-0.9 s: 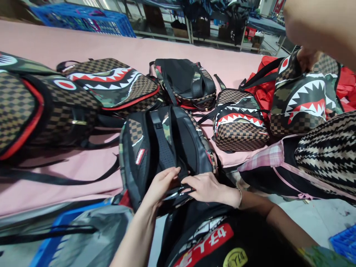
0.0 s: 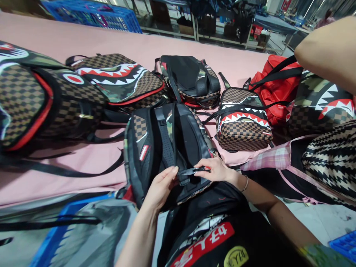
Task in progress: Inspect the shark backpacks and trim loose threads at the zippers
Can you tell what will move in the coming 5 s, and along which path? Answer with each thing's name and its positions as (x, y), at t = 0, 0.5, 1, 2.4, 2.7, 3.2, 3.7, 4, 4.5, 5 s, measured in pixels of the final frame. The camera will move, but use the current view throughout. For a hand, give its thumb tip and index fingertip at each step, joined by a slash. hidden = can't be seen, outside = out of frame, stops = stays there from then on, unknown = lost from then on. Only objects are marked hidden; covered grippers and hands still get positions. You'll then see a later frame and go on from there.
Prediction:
checkered camo backpack with black padded back: (169, 153) (169, 152) (171, 153) (171, 155) (171, 156) (171, 157) (167, 159) (169, 160) (166, 164) (163, 167)
red-handled thread snips: (199, 170) (194, 172) (187, 180) (190, 154) (189, 153) (191, 155) (195, 156) (192, 167) (192, 161) (174, 161)
left hand: (181, 170)/(178, 174) (181, 170)/(180, 173) (154, 178)/(155, 176) (179, 156)/(178, 158) (181, 156)/(180, 158) (181, 159)/(181, 162) (151, 193)/(159, 199) (141, 181)/(135, 178) (155, 182)/(157, 181) (166, 203)/(167, 191)
right hand: (195, 175)/(195, 170) (191, 177)/(191, 174) (184, 183)/(185, 183) (189, 157)/(191, 153) (189, 158)/(192, 154) (189, 158)/(192, 155) (193, 159)/(192, 155) (189, 170)/(188, 165) (192, 160)/(188, 163) (162, 166)/(172, 170)

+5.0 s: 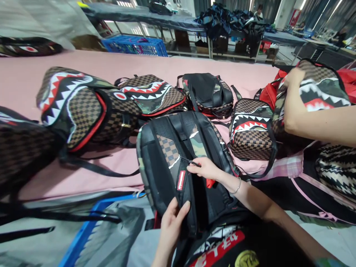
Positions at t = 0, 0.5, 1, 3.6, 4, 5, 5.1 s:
checkered camo backpack with black padded back: (186, 171) (186, 174) (185, 178) (188, 174) (182, 175) (188, 176) (187, 175)
red-handled thread snips: (196, 165) (197, 168) (197, 176) (152, 48) (186, 115) hidden hidden
left hand: (189, 204)/(188, 193) (190, 208)/(188, 196) (193, 210)/(193, 201) (148, 118)/(162, 115) (141, 117)/(152, 119) (138, 115)/(147, 119) (128, 111)/(145, 118)
right hand: (186, 169)/(193, 174) (187, 172)/(194, 174) (188, 180)/(194, 183) outside (170, 119)/(180, 115) (160, 122)/(175, 119) (165, 110)/(179, 112)

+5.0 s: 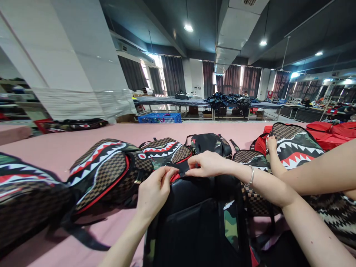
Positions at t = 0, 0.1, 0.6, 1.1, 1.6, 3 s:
checkered camo backpack with black padded back: (197, 221) (197, 220) (200, 217) (197, 216) (195, 222) (194, 233)
red-handled thread snips: hidden hidden (218, 168) (214, 170) (199, 168) hidden
left hand: (173, 172)/(176, 174) (170, 170)/(174, 174) (190, 170)/(190, 167) (190, 164)/(189, 168) (185, 165)/(183, 170) (186, 166)/(186, 171)
right hand: (186, 175)/(194, 172) (189, 167)/(196, 168) (199, 156)/(204, 167) (197, 157)/(202, 167) (193, 171)/(198, 170) (195, 169)/(198, 164)

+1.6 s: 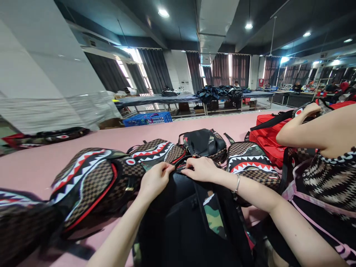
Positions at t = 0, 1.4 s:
checkered camo backpack with black padded back: (189, 221) (190, 232)

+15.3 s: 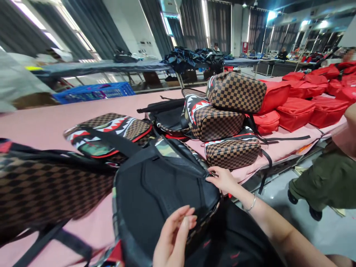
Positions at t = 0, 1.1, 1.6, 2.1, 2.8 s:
checkered camo backpack with black padded back: (165, 199) (166, 211) (164, 211) (165, 211) (162, 213)
red-handled thread snips: (214, 176) (200, 223) (202, 206) (197, 210) (194, 214)
left hand: (186, 222)/(185, 212) (186, 224)/(184, 220) (177, 222)/(179, 223) (182, 220)/(184, 220) (177, 223)/(180, 228)
right hand: (208, 178)/(207, 171) (191, 231)/(190, 227) (201, 211)/(200, 205) (199, 212)/(201, 208) (197, 214)/(196, 213)

